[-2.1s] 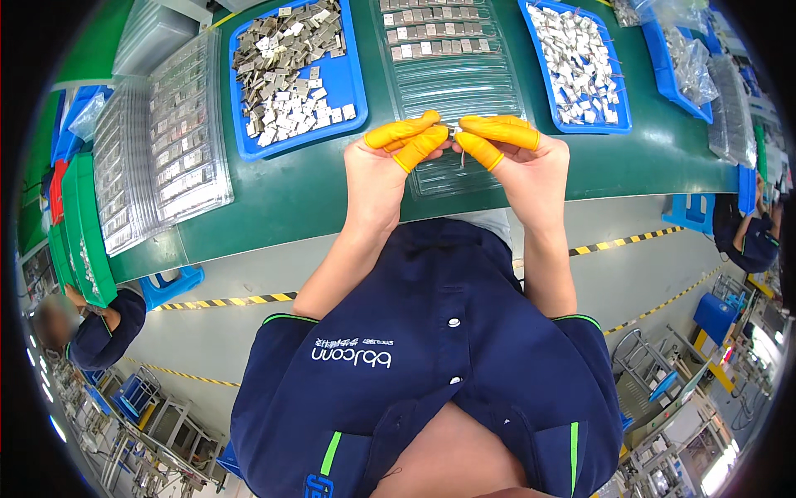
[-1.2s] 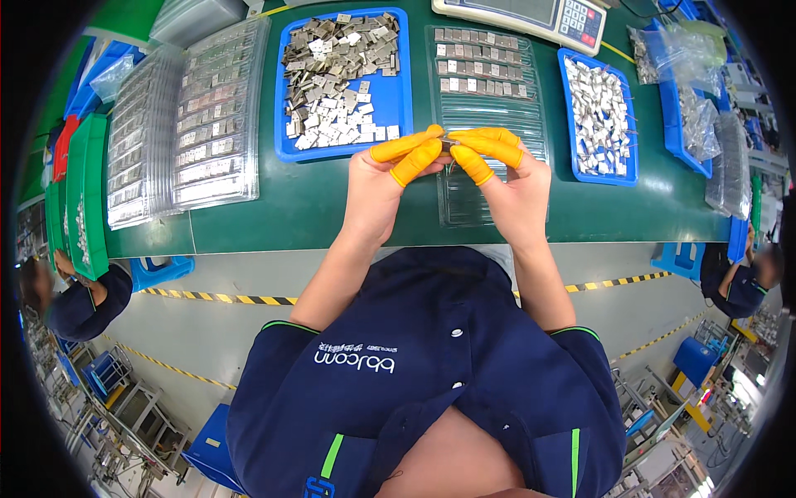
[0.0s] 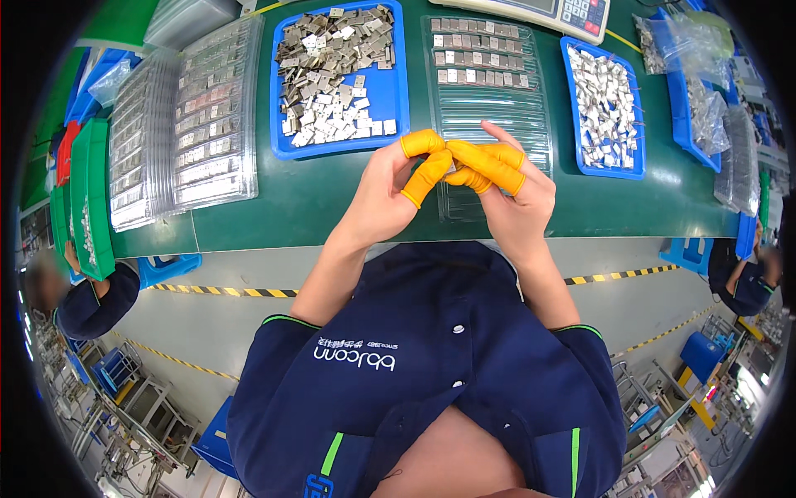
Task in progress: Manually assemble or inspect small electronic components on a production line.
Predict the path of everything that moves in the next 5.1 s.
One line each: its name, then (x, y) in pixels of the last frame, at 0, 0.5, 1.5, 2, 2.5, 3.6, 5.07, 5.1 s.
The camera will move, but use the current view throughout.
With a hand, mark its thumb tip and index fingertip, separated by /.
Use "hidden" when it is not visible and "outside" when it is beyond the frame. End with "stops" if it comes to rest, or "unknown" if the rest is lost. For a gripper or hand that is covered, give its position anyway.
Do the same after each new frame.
small metal connector shell: (450, 166) (440, 166) (444, 96) stops
small metal connector shell: hidden hidden hidden hidden hidden (433, 106) (469, 166) (471, 169)
white connector insert with wire: hidden hidden hidden hidden (626, 124) (489, 110) hidden hidden
left hand: (447, 166)/(452, 155) (433, 161)/(438, 162) (326, 108)/(340, 116) (358, 109)/(349, 96) (364, 117)/(362, 101) (428, 116)/(421, 87) (459, 164)/(462, 132) (460, 166)/(464, 133)
right hand: (467, 170)/(457, 147) (467, 155)/(457, 146) (495, 99)/(488, 86) (604, 128)/(615, 120) (625, 134)/(630, 129) (498, 123)/(497, 100) (464, 186)/(465, 151) (465, 186)/(466, 151)

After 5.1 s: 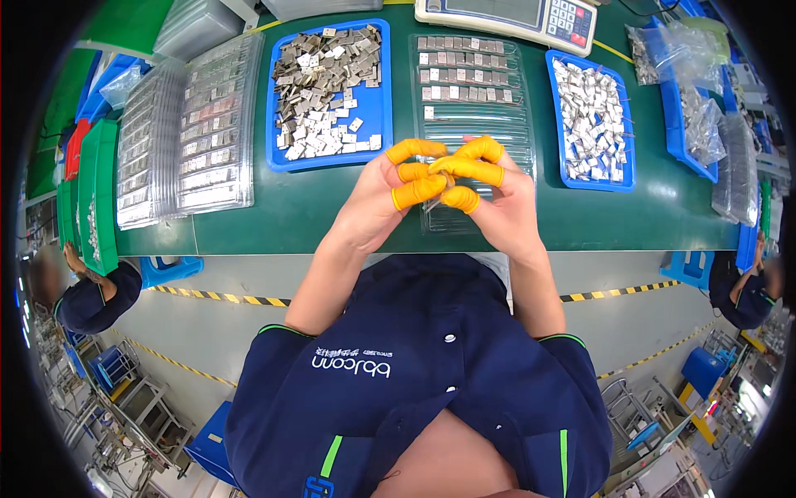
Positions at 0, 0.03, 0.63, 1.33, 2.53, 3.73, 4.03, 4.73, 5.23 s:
small metal connector shell: (446, 179) (448, 182) (435, 173) (440, 112) stops
small metal connector shell: hidden hidden hidden hidden (346, 90) (439, 134) (450, 167) (451, 112) (448, 113)
white connector insert with wire: hidden hidden hidden hidden (582, 130) (451, 142) hidden hidden hidden
left hand: (437, 178)/(443, 147) (437, 179)/(444, 148) (423, 171)/(426, 164) (384, 133)/(382, 122) (336, 101)/(336, 86) (428, 148)/(428, 130) (435, 169)/(440, 150) (342, 129)/(346, 116) (338, 121)/(333, 107)
right hand: (441, 198)/(443, 165) (442, 199)/(444, 165) (466, 177)/(450, 165) (468, 126)/(461, 115) (591, 144)/(596, 138) (455, 153)/(456, 128) (449, 174)/(442, 154) (480, 124)/(473, 109) (484, 131)/(486, 114)

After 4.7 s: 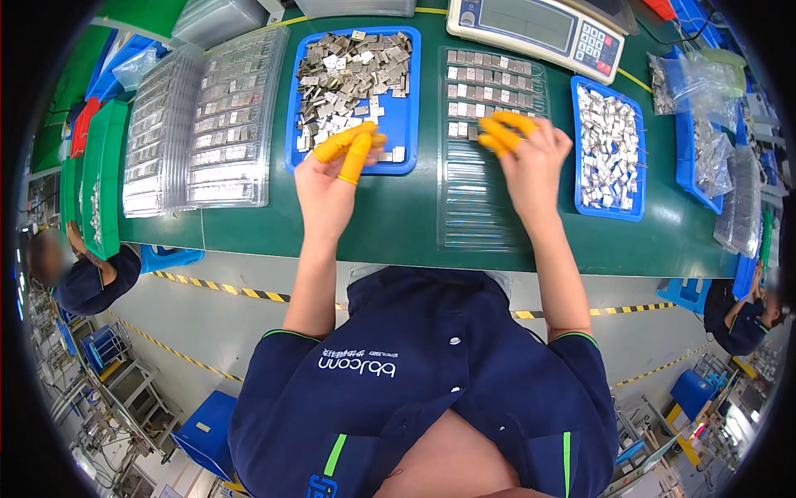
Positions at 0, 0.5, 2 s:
left hand: (365, 139)/(369, 125) (358, 128)/(354, 114) (386, 108)/(389, 97)
right hand: (499, 143)/(494, 128) (504, 151)/(507, 134) (618, 158)/(623, 144)

